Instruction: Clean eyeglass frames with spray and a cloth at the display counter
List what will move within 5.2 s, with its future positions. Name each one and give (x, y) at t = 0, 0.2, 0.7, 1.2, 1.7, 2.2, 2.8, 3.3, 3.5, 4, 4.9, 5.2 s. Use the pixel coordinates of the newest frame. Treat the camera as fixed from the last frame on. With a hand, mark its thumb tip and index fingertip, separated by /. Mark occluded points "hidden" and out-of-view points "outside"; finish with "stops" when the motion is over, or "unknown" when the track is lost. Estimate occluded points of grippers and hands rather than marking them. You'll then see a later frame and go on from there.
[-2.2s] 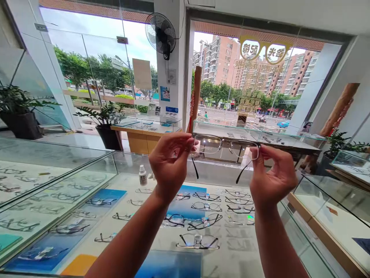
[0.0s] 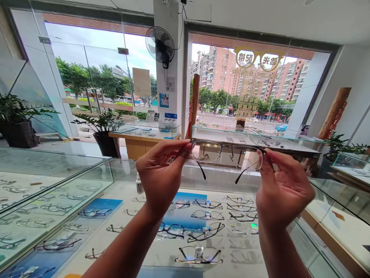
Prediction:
thin dark-rimmed eyeglasses: (227, 152) (226, 152) (225, 152) (226, 152) (223, 153) (222, 154) (230, 153) (235, 154) (231, 154) (227, 149) (222, 145) (222, 147)
left hand: (193, 146)/(189, 142) (192, 145)/(188, 140) (195, 145)/(190, 139) (196, 145)/(191, 141) (197, 145)/(192, 140) (200, 145)/(194, 141) (194, 149)/(191, 143) (197, 152)/(195, 148) (193, 147)/(191, 144) (193, 146)/(191, 141) (191, 141)/(190, 137) (191, 141)/(189, 137)
right hand: (260, 156)/(267, 155) (259, 158)/(266, 157) (261, 160)/(267, 159) (262, 160)/(267, 159) (261, 164)/(265, 163) (260, 168)/(265, 169) (265, 157)/(271, 156) (267, 155)/(275, 153) (265, 156)/(272, 154) (261, 156)/(268, 152) (257, 151)/(256, 147) (255, 150)/(251, 145)

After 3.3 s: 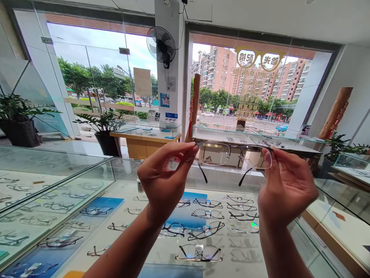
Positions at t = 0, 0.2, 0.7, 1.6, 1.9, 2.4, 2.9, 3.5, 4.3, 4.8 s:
thin dark-rimmed eyeglasses: (235, 153) (231, 152) (227, 148) (222, 144) (222, 146) (221, 146) (222, 147) (219, 147) (214, 160) (222, 153)
left hand: (197, 151)/(195, 146) (193, 146)/(191, 143) (193, 145)/(191, 140) (192, 140)/(190, 136) (191, 140)/(190, 137) (193, 140)/(192, 135) (195, 140)/(194, 136) (194, 139)/(193, 137) (209, 150)/(207, 147) (212, 151)/(207, 156)
right hand: (266, 154)/(274, 152) (264, 155)/(272, 153) (261, 155)/(267, 151) (257, 150)/(256, 146) (255, 149)/(251, 145) (254, 148)/(251, 145) (254, 148)/(251, 144) (248, 148)/(245, 144) (221, 160)/(219, 161) (225, 155)/(224, 158)

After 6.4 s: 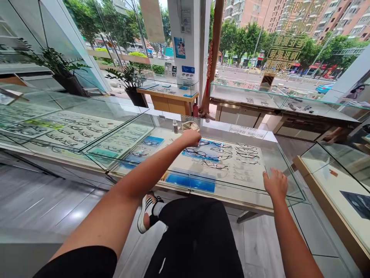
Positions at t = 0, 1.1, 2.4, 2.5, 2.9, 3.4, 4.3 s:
left hand: (197, 144)/(197, 144) (199, 141)/(198, 141) (220, 131)/(219, 133) stops
right hand: (265, 172)/(271, 169) (264, 172)/(270, 169) (222, 134)/(221, 136) stops

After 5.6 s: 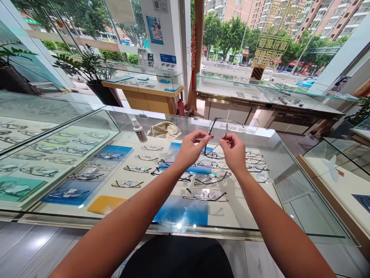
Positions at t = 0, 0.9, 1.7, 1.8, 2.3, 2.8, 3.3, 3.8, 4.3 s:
thin dark-rimmed eyeglasses: (216, 134) (212, 132) (230, 128) (232, 130) (237, 127) (218, 134) (214, 137) (225, 132) (226, 131)
small spray bottle with white top: (139, 130) (139, 130) (139, 130) (137, 129) (149, 116) (190, 134) (197, 134) (199, 138) (193, 133)
left hand: (213, 136)/(210, 139) (212, 139)/(212, 139) (146, 121)/(123, 113) (149, 126)/(127, 122) (162, 116)/(154, 114) (186, 119)/(193, 137) (200, 128)/(200, 138) (205, 133)/(203, 141) (199, 129)/(198, 136)
right hand: (220, 140)/(222, 140) (212, 144)/(212, 134) (224, 138)/(220, 135) (226, 137)/(222, 135) (231, 133)/(225, 131) (216, 139)/(209, 142) (212, 140)/(205, 146) (222, 133)/(214, 139) (223, 132)/(216, 138)

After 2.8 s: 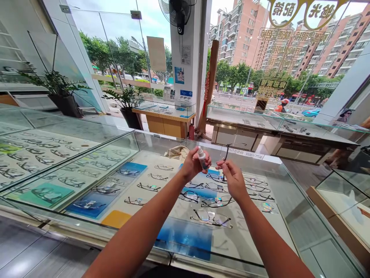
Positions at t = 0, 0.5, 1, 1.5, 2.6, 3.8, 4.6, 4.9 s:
thin dark-rimmed eyeglasses: (225, 160) (222, 163) (231, 158) (232, 158) (232, 156) (230, 160) stops
small spray bottle with white top: (202, 158) (207, 159) (209, 162) (205, 157) (155, 150) (157, 155) stops
beige cleaning cloth: (177, 153) (177, 153) (177, 153) (177, 153) (177, 153) (179, 158) (193, 157) (194, 165)
left hand: (200, 147)/(205, 161) (210, 154)/(210, 162) (214, 158)/(212, 165) (210, 155)/(208, 160) (160, 147)/(148, 144) (189, 165)/(187, 153) (194, 152)/(190, 145) (196, 161)/(198, 150)
right hand: (223, 164)/(217, 166) (220, 165)/(214, 169) (228, 159)/(222, 164) (229, 159)/(224, 163) (228, 159)/(224, 163) stops

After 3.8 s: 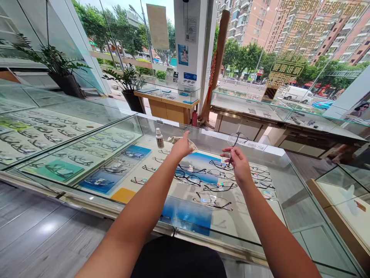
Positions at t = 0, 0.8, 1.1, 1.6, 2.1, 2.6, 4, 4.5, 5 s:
beige cleaning cloth: (182, 143) (197, 142) (197, 150) (195, 148) (193, 146) (198, 152) (201, 141) (202, 144) (208, 151)
left hand: (192, 150)/(189, 139) (197, 138)/(193, 131) (199, 147)/(201, 136) unknown

